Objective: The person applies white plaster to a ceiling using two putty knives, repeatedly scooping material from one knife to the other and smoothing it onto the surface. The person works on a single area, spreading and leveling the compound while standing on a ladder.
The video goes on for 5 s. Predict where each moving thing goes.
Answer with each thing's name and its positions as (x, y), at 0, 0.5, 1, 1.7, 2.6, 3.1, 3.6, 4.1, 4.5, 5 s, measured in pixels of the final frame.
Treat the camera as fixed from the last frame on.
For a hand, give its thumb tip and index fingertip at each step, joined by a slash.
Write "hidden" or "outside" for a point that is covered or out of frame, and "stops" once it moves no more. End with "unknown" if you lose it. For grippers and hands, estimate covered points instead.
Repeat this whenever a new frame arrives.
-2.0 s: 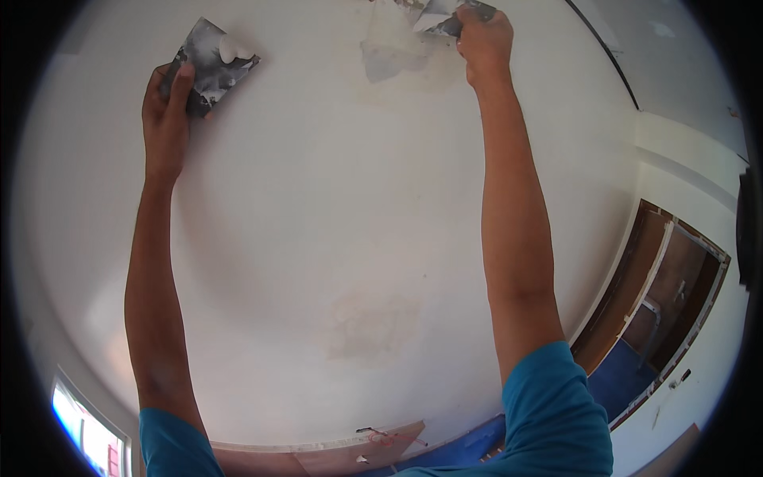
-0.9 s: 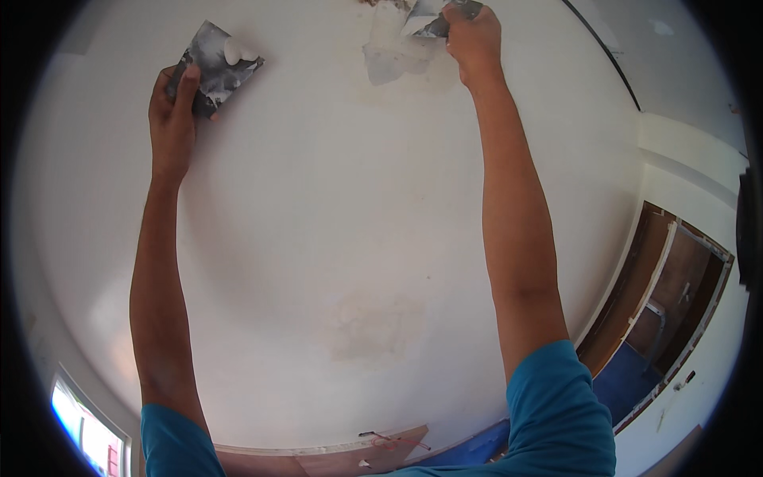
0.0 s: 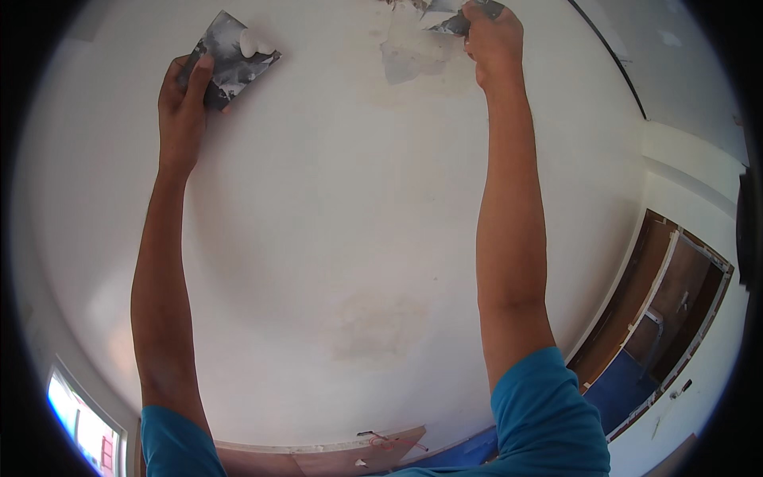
wide metal putty blade with plaster lump: (230, 60) (229, 60) (228, 60) (230, 60) (275, 116) (421, 324) (449, 347) (492, 341) (496, 346) (502, 349)
plaster-smeared dark metal putty blade: (460, 17) (468, 21) (464, 24) (438, 29) (476, 116) (456, 353) (471, 370) (503, 368) (509, 372) (513, 378)
left hand: (209, 53)/(214, 62) (209, 54)/(213, 62) (208, 58)/(210, 65) (207, 52)/(213, 61) (247, 121)/(252, 128) (406, 337)/(417, 330) (433, 364)/(447, 361) (373, 3)/outside outside (328, 30)/(332, 27)
right hand: (454, 9)/(462, 18) (458, 14)/(466, 20) (466, 15)/(473, 24) (446, 22)/(455, 30) (495, 117)/(487, 111) (455, 363)/(461, 350) (473, 374)/(471, 360) (501, 372)/(506, 359) (507, 376)/(513, 365) (512, 381)/(518, 372)

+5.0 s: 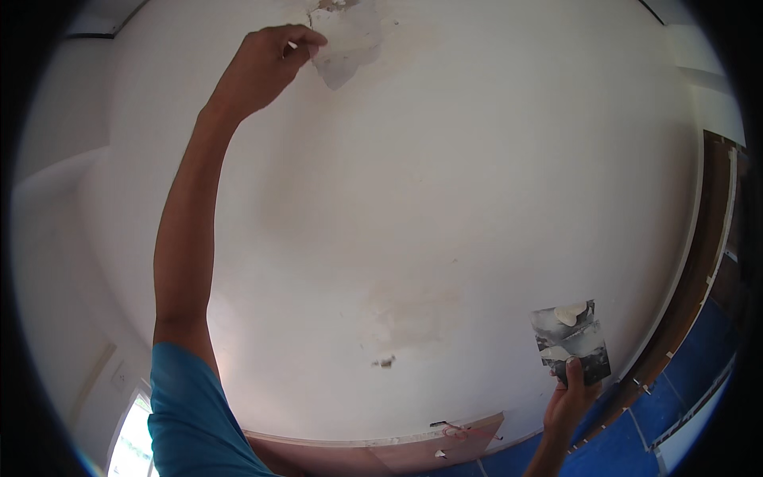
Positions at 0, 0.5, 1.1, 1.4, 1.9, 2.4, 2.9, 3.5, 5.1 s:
wide metal putty blade with plaster lump: (565, 324) (569, 329) (567, 331) (564, 332) (565, 335) (562, 332) (561, 332) (556, 330) (359, 43)
plaster-smeared dark metal putty blade: (576, 355) (576, 359) (575, 361) (575, 362) (574, 365) (572, 362) (572, 362) (579, 353) (563, 15)
left hand: (309, 50)/(314, 45) (308, 10)/(305, 6) outside outside outside outside outside (335, 168)/(321, 164) (341, 54)/(353, 81)
right hand: (574, 359)/(582, 349) (574, 365)/(586, 354) (576, 369)/(586, 360) (572, 368)/(586, 357) (573, 371)/(584, 362) (569, 369)/(583, 357) (573, 368)/(583, 359) (571, 361)/(581, 341) (569, 14)/(563, 17)

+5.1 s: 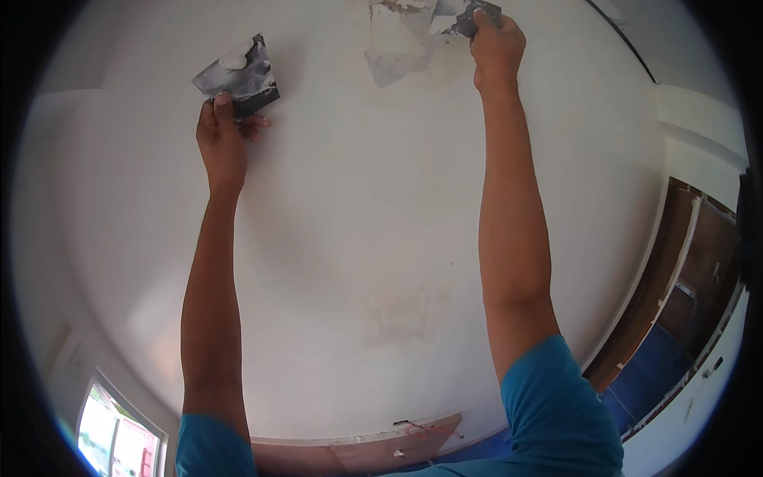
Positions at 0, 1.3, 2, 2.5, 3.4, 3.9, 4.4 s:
wide metal putty blade with plaster lump: (241, 78) (229, 95) (225, 101) (222, 104) (219, 108) stops
plaster-smeared dark metal putty blade: (463, 17) (443, 20) (402, 32) (415, 24) (395, 38) (407, 23) (412, 27)
left hand: (223, 90)/(239, 108) (211, 105)/(230, 117) (208, 111)/(226, 124) (204, 115)/(224, 125) (203, 120)/(222, 126) (202, 122)/(221, 130) (201, 125)/(219, 137)
right hand: (466, 15)/(465, 19) (444, 11)/(444, 15) (429, 20)/(435, 24) (419, 18)/(425, 22) (415, 26)/(421, 29) (394, 14)/(398, 18) (423, 16)/(422, 21)

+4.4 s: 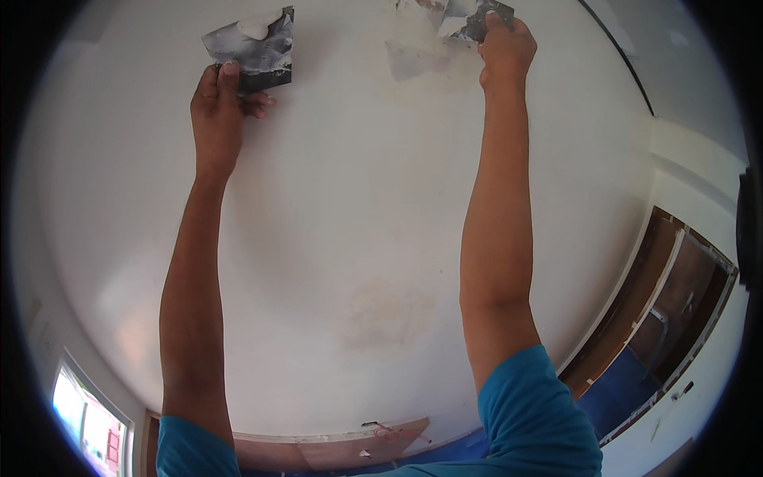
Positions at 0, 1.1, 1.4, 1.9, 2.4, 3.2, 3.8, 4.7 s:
plaster-smeared dark metal putty blade: (473, 21) (441, 25) (457, 21) (449, 26) (444, 28) (418, 26) (435, 20) (444, 25)
right hand: (488, 15)/(484, 19) (461, 17)/(464, 21) (469, 14)/(466, 18) (468, 15)/(468, 19) (465, 13)/(461, 15) (444, 18)/(450, 24) (455, 12)/(452, 15) (459, 21)/(461, 26)

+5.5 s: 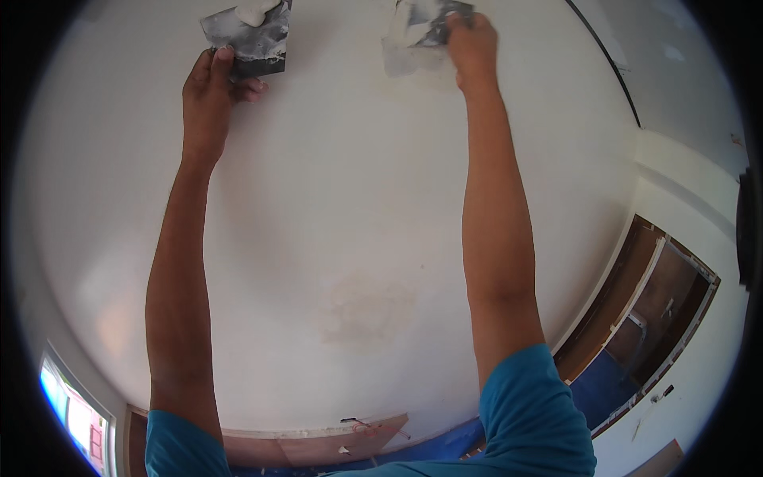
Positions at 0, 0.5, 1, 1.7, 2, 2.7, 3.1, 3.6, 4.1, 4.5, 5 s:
wide metal putty blade with plaster lump: (249, 37) (248, 40) (231, 61) (212, 86) (212, 87) (215, 88) (215, 86) (215, 86) (212, 89) (213, 90) (210, 97)
plaster-smeared dark metal putty blade: (436, 23) (438, 21) (462, 11) (475, 21) (417, 16) (444, 14) (443, 9) (452, 4) (453, 11) (447, 4) (465, 20)
left hand: (229, 42)/(242, 64) (227, 44)/(242, 64) (210, 68)/(226, 84) (193, 97)/(211, 111) (191, 96)/(209, 111) (193, 93)/(211, 111) (194, 91)/(213, 108) (192, 92)/(210, 109) (191, 95)/(210, 110) (191, 94)/(209, 111) (188, 103)/(209, 117)
right hand: (454, 16)/(454, 22) (447, 17)/(448, 24) (473, 6)/(471, 12) (487, 14)/(484, 20) outside/(445, 0) outside outside outside outside outside outside

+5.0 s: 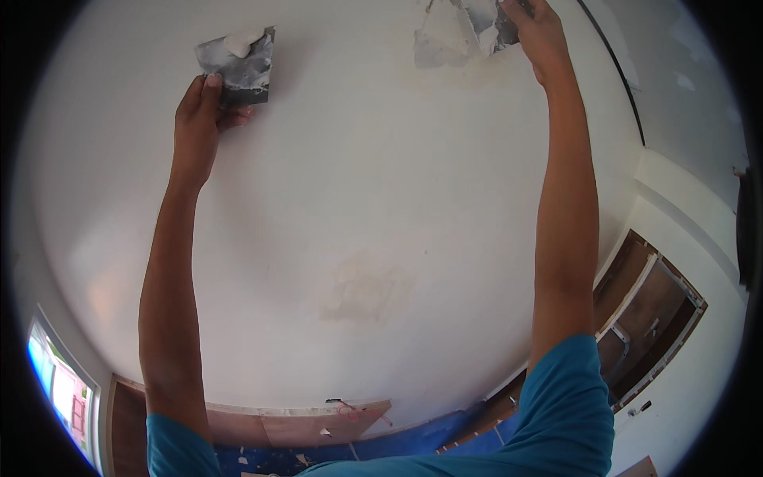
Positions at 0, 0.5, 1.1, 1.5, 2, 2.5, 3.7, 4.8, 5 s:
wide metal putty blade with plaster lump: (238, 66) (216, 289) (288, 362) (289, 388) (266, 417) (315, 390) (361, 270) (287, 219) (291, 221)
plaster-smeared dark metal putty blade: (494, 24) (470, 271) (428, 355) (410, 408) (386, 390) (427, 426) (415, 313) (506, 5) (492, 23)
left hand: (216, 70)/(234, 86) (216, 306)/(216, 290) (282, 371)/(286, 361) (285, 391)/(285, 387) (265, 418)/(261, 418) (310, 393)/(309, 391) (338, 297)/(347, 272) (274, 238)/(282, 216) (277, 241)/(286, 220)
right hand: (509, 1)/(511, 4) (476, 272)/(481, 276) (428, 362)/(434, 357) (411, 408)/(409, 409) (390, 400)/(389, 393) (430, 429)/(428, 431) (429, 319)/(419, 310) (532, 36)/(525, 17) (508, 50)/(502, 29)

